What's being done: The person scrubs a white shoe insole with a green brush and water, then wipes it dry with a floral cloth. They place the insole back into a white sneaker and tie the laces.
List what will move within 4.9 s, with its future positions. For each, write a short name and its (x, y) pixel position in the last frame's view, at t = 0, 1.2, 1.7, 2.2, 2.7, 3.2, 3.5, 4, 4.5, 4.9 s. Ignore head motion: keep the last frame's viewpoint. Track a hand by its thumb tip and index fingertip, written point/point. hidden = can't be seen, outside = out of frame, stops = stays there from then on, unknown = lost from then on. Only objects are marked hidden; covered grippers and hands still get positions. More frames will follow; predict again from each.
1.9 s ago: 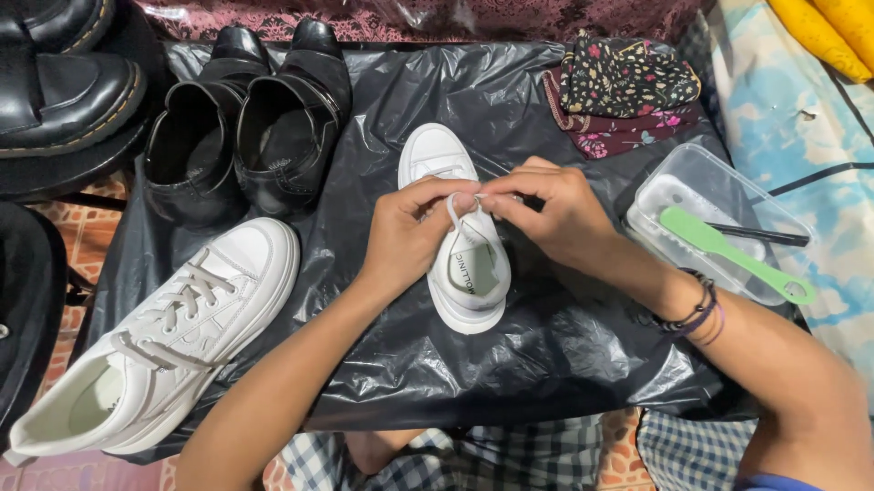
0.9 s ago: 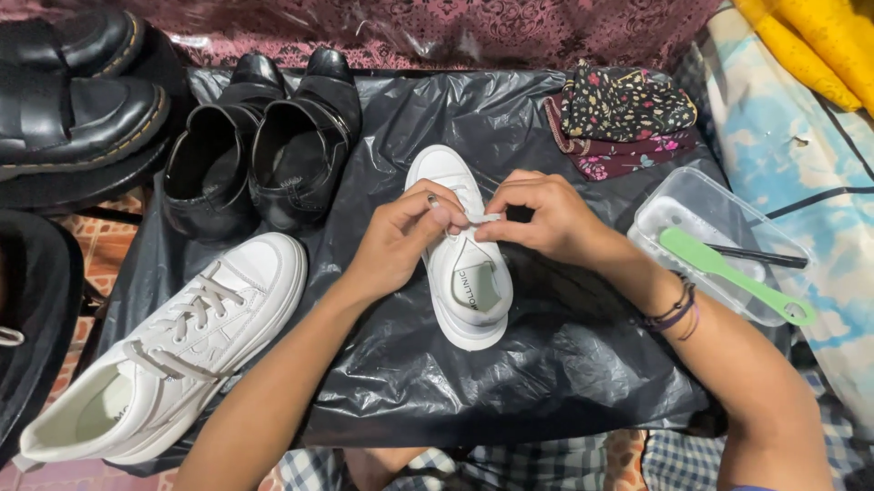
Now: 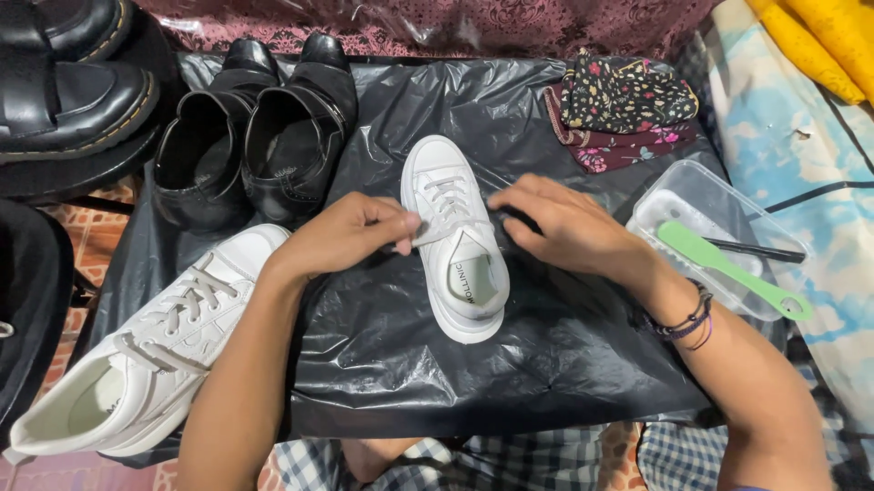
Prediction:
white sneaker shoelace: (452, 225) (456, 224) (455, 225) (455, 223) (463, 214) (461, 204) stops
left hand: (413, 221)/(408, 252) (430, 240)/(419, 245) (428, 235)/(418, 255) (419, 206)/(414, 237) (450, 200)/(471, 214) (460, 210)/(479, 211) (454, 209)/(476, 204) (460, 212)/(471, 215) (462, 217)/(471, 215) (450, 203)/(467, 221)
right hand: (505, 225)/(499, 214) (484, 217)/(485, 214) (491, 234)/(485, 226) (510, 209)/(516, 233) (485, 215)/(480, 235) (474, 203)/(467, 213) (466, 211)/(473, 232) (479, 209)/(458, 170) (472, 207)/(458, 209) (466, 214)/(468, 230)

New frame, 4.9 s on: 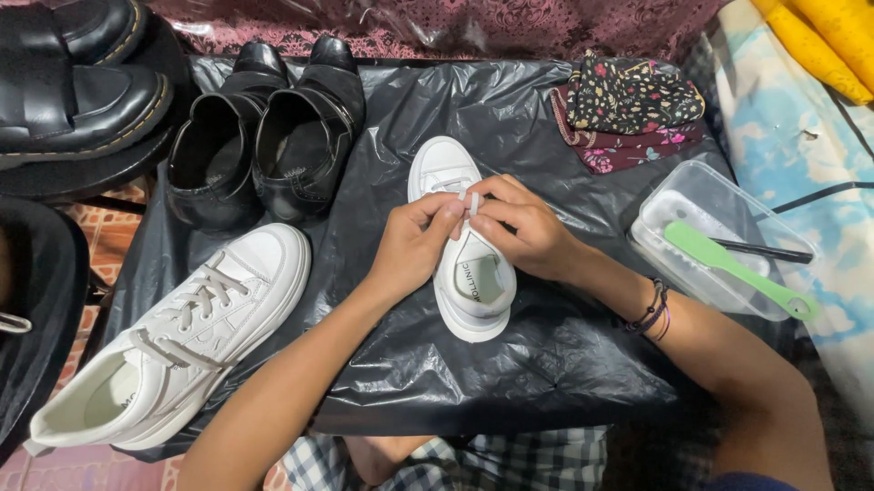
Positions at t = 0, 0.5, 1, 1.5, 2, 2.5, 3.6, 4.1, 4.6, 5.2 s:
left hand: (458, 201)/(475, 220) (457, 199)/(470, 202) (427, 196)/(415, 231) (442, 246)/(429, 256) (438, 193)/(458, 220) (453, 205)/(470, 200) (470, 209)/(485, 212) (475, 219)/(479, 228) (469, 217)/(481, 214) (469, 218)/(473, 204)
right hand: (474, 212)/(476, 228) (481, 200)/(471, 218) (477, 202)/(478, 222) (477, 202)/(479, 223) (476, 204)/(476, 222) (470, 208)/(473, 223) (481, 204)/(465, 195) (472, 214)/(471, 211) (483, 201)/(487, 210) (474, 215)/(483, 228)

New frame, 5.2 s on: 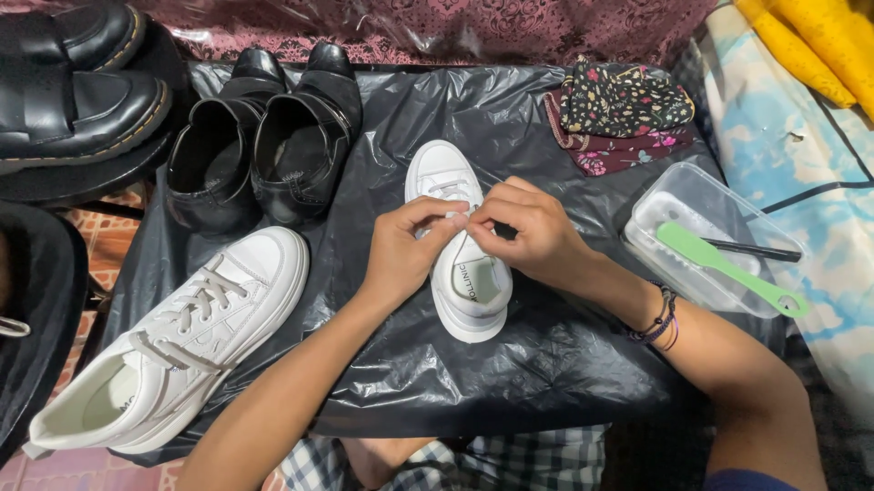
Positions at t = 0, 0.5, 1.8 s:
left hand: (464, 221)/(468, 207) (472, 232)/(486, 219) (454, 237)/(460, 228)
right hand: (469, 218)/(478, 230) (468, 222)/(454, 204) (484, 209)/(475, 212)

